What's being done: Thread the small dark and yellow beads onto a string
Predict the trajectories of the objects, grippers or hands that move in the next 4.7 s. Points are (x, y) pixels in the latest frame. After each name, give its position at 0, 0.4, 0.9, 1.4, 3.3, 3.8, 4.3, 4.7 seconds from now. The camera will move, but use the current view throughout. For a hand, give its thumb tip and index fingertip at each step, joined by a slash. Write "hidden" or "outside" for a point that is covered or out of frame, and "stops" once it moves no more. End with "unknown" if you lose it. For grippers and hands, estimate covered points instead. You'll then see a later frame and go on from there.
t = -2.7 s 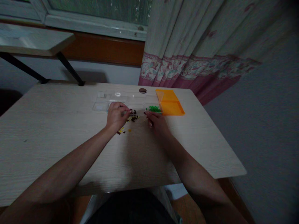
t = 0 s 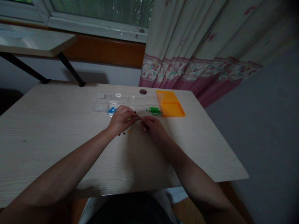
thin beading needle: (141, 118) (139, 117) (140, 116) (137, 120) (144, 114) stops
right hand: (142, 118)/(141, 123) (141, 119)/(138, 118) (143, 119)/(140, 115) (137, 123)/(135, 121) (144, 114)/(142, 114) stops

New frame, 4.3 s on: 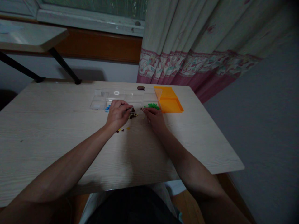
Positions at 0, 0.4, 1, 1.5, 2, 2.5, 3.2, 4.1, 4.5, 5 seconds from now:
thin beading needle: (143, 110) (141, 111) (139, 113) (139, 113) (139, 113) (139, 114) (139, 113) (139, 114) (138, 113) (137, 114)
small dark bead: (141, 108) (140, 110) (138, 112) (137, 113) (137, 113) (137, 113) (137, 113) (137, 114) (136, 112) (133, 109)
left hand: (130, 110)/(133, 107) (134, 115)/(137, 110) (136, 115)/(138, 110) (136, 115)/(137, 112) (136, 116)/(137, 112) (135, 115)/(137, 112) (135, 116)/(137, 112) (136, 115)/(136, 113) (135, 114)/(135, 111) (131, 109)/(131, 107)
right hand: (143, 109)/(141, 110) (142, 110)/(141, 111) (140, 113)/(139, 114) (139, 114)/(138, 115) (139, 114)/(138, 114) (139, 114)/(138, 114) (139, 114)/(138, 115) (139, 113)/(138, 115) (139, 114)/(136, 115) (138, 116)/(136, 115)

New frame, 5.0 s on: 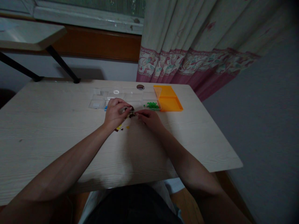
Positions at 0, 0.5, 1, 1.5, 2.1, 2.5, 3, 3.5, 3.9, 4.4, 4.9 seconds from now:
small dark bead: hidden hidden hidden (132, 116) (137, 111) (139, 109) (138, 110) (136, 112) stops
left hand: (131, 108)/(130, 106) (129, 108)/(128, 106) (129, 108)/(128, 106) (129, 108)/(128, 106) (127, 107)/(128, 105) (126, 107)/(128, 104) (133, 113)/(135, 109) (134, 114)/(136, 111) stops

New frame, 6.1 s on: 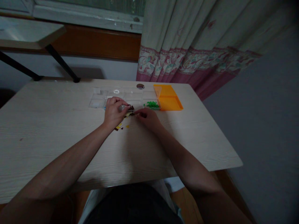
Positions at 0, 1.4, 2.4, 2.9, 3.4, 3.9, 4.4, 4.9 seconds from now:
thin beading needle: (135, 113) (137, 112) (139, 109) (138, 110) (138, 111) (138, 110) (138, 112) (136, 114)
small dark bead: hidden (135, 113) (137, 108) (136, 110) (136, 110) (137, 110) (134, 107) (130, 105)
left hand: (128, 106)/(128, 105) (129, 107)/(128, 105) (128, 107)/(129, 104) (134, 113)/(136, 108) (134, 113)/(135, 109) (134, 113)/(135, 110) (132, 110)/(132, 107) (129, 106)/(128, 105)
right hand: (137, 116)/(135, 114) (137, 113)/(137, 113) (140, 109)/(139, 110) (139, 111)/(139, 112) (139, 111)/(138, 113) (139, 110)/(138, 112) (138, 112)/(138, 114) (138, 115)/(137, 116)

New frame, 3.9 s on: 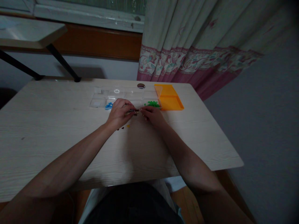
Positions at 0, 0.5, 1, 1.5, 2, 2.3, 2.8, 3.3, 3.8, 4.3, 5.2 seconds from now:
small dark bead: (137, 110) (135, 107) (131, 104) hidden hidden hidden hidden hidden hidden hidden hidden
left hand: (135, 112)/(135, 110) (133, 109)/(132, 107) (130, 106)/(129, 104) (129, 106)/(129, 104) (129, 106)/(128, 105) (129, 106)/(128, 105) (128, 106)/(128, 106) (130, 107)/(131, 105) (135, 113)/(136, 110) (136, 113)/(137, 112) (134, 112)/(134, 111)

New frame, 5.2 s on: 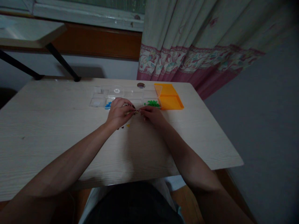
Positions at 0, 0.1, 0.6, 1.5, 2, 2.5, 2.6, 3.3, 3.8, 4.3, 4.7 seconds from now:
thin beading needle: (139, 110) (138, 111) (135, 113) (137, 113) (135, 117) (136, 115) (137, 114) (140, 110) stops
small dark bead: hidden hidden hidden (134, 118) (134, 118) (134, 116) (135, 114) (138, 110) stops
left hand: (134, 111)/(134, 110) (132, 109)/(131, 108) (129, 106)/(128, 106) (128, 106)/(128, 105) (128, 106)/(128, 105) (129, 106)/(128, 106) (129, 106)/(128, 106) (128, 106)/(129, 105) (135, 113)/(137, 109) (135, 113)/(137, 111) (135, 113)/(136, 112)
right hand: (139, 111)/(138, 113) (139, 112)/(138, 113) (136, 115)/(135, 114) (137, 115)/(136, 115) (137, 118)/(134, 118) (137, 116)/(136, 116) (138, 115)/(136, 115) (140, 110)/(140, 111) (139, 111)/(139, 113) stops

